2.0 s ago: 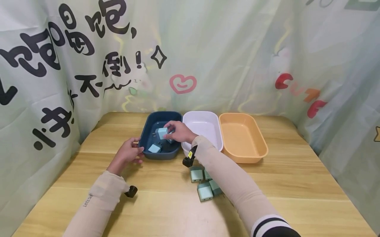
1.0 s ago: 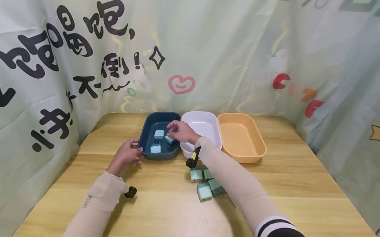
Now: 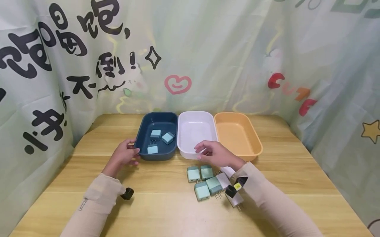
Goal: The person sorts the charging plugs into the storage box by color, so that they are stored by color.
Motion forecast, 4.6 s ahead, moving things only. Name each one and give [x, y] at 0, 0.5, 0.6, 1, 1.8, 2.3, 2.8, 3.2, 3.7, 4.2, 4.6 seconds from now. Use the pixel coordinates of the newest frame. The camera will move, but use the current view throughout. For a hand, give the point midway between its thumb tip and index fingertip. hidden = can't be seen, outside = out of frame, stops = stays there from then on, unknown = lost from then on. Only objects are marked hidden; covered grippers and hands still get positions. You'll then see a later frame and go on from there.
green charging plug: [214, 186] [214, 186] [214, 186] [213, 185] [213, 184] [216, 190] [222, 207] [220, 197] [217, 180] [212, 169] [210, 160]
right hand: [199, 155] [210, 173] [213, 178] [215, 185] [215, 186] [217, 194] [224, 210] [222, 200] [218, 182] [214, 171] [213, 162]

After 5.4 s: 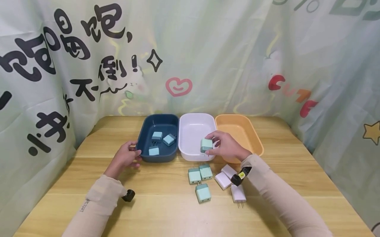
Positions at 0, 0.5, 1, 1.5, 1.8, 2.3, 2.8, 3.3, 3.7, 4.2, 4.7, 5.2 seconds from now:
green charging plug: [207, 145] [203, 139] [199, 134] [198, 133] [197, 134] [196, 142] stops
right hand: [209, 147] [205, 140] [202, 136] [200, 134] [199, 135] [204, 134] [209, 144] [213, 154] [212, 167] [211, 171] stops

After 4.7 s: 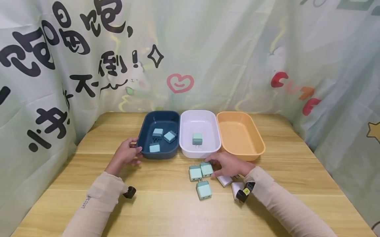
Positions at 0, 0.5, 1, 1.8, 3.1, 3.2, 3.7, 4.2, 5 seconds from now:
green charging plug: [207, 169] [207, 169] [207, 168] [206, 157] [205, 135] [205, 132] [205, 130] [209, 145] [209, 145]
right hand: [211, 170] [211, 170] [212, 168] [211, 158] [210, 135] [210, 133] [211, 130] [212, 129] [215, 141]

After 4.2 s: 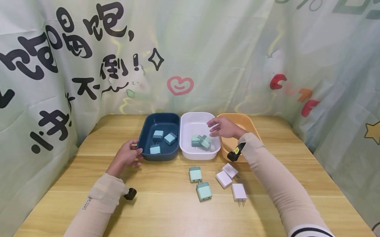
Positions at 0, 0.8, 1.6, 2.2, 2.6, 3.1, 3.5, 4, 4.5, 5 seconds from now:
green charging plug: [204, 192] [204, 192] [204, 192] [204, 192] [204, 192] [204, 192] [204, 192] [204, 193] [204, 187] [204, 176]
right hand: [212, 131] [215, 142] [214, 154] [212, 174] [209, 182] [209, 192] [208, 193] [208, 193] [209, 188] [208, 177]

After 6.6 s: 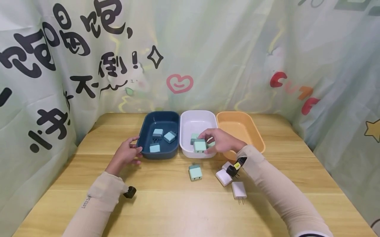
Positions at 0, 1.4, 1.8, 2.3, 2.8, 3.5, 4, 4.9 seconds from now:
green charging plug: [200, 145] [196, 132] [194, 130] [194, 128] [195, 129] [195, 126] [191, 129] [191, 129]
right hand: [205, 147] [200, 133] [199, 131] [198, 128] [199, 128] [199, 126] [203, 127] [201, 140]

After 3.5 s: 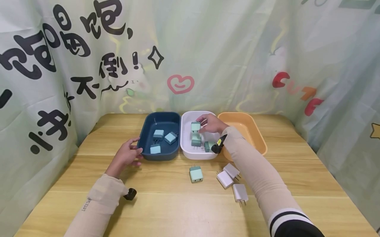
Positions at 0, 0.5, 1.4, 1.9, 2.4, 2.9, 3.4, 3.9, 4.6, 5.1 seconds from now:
green charging plug: [196, 174] [196, 174] [196, 174] [196, 174] [196, 174] [196, 174] [195, 173] [195, 168] [196, 159] [196, 151]
right hand: [200, 127] [204, 128] [202, 142] [203, 154] [201, 172] [199, 175] [198, 176] [198, 170] [198, 161] [199, 154]

